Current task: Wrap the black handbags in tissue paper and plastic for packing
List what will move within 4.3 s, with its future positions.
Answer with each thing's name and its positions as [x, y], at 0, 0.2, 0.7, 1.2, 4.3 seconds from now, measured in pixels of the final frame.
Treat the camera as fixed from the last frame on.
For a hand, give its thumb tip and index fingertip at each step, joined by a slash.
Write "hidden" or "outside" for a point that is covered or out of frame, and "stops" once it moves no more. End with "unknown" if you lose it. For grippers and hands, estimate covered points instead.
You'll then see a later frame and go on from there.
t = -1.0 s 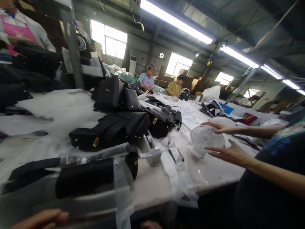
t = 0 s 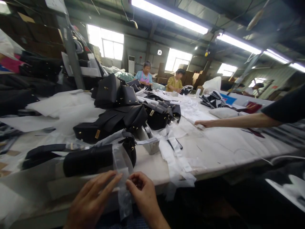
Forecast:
black handbag in tissue and plastic wrap: [91, 162] [91, 161] [90, 159] [90, 160] [109, 159]
left hand: [108, 186]/[119, 175] [109, 181]/[121, 173] [110, 172]/[120, 167] [111, 177]/[120, 174] unknown
right hand: [125, 181]/[128, 181] [126, 180]/[128, 180] [140, 183]/[136, 176] [130, 195]/[127, 194] [122, 143]/[124, 136]

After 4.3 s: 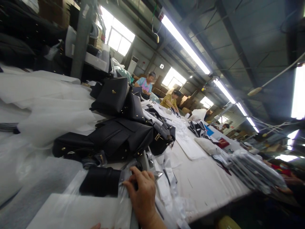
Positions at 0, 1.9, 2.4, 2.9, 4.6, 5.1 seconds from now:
black handbag in tissue and plastic wrap: [93, 191] [97, 189] [99, 191] [88, 206] [91, 205] [88, 220]
right hand: [125, 180]/[130, 169] [126, 174]/[122, 169] [130, 179]/[118, 174] [133, 190]/[126, 183] [138, 208]/[139, 190] [138, 165]/[133, 159]

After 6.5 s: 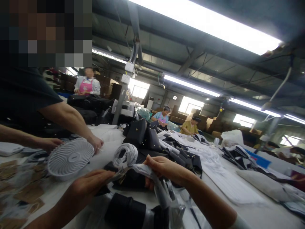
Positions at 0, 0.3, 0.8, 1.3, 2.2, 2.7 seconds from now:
black handbag in tissue and plastic wrap: [129, 211] [124, 214] [119, 219] [119, 221] [113, 217] [112, 222]
left hand: [105, 182]/[114, 176] [108, 182]/[113, 174] [109, 187]/[115, 167] [109, 170]/[115, 158] [93, 179]/[98, 164] [76, 203]/[82, 188]
right hand: [147, 155]/[143, 176] [136, 181]/[139, 175] [140, 161]/[140, 170] [147, 164]/[137, 167] [124, 186]/[122, 180] [124, 176]/[121, 169]

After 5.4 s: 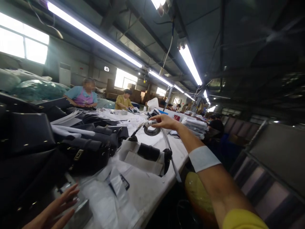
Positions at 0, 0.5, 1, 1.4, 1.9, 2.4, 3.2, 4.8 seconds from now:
black handbag in tissue and plastic wrap: [144, 157] [151, 153] [153, 156] stops
black handbag with gold clasp: [31, 181] [31, 181] [31, 181] outside outside hidden hidden hidden
right hand: [151, 127]/[149, 122] [150, 135]/[150, 132] [139, 140]/[139, 135] [65, 172]/[66, 156] [35, 175]/[20, 156] outside outside unknown

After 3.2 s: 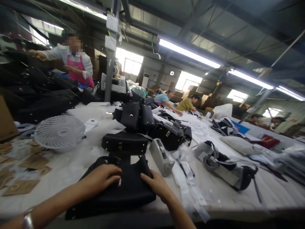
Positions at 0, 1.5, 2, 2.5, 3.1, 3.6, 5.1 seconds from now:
black handbag with gold clasp: [117, 184] [114, 183] [111, 181] [112, 181] [106, 181] [105, 182] [118, 180]
left hand: [120, 174]/[124, 173] [67, 188]/[66, 188] unknown
right hand: [142, 173]/[142, 171] [122, 206]/[126, 184] [133, 178]/[130, 174] [154, 182]/[151, 172] [147, 201]/[146, 196] [143, 202]/[141, 205] [150, 207]/[149, 185]

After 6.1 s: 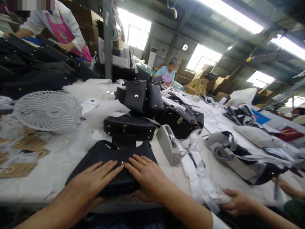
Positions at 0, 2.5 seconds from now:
left hand: [95, 187]/[122, 166] [103, 85]/[99, 82]

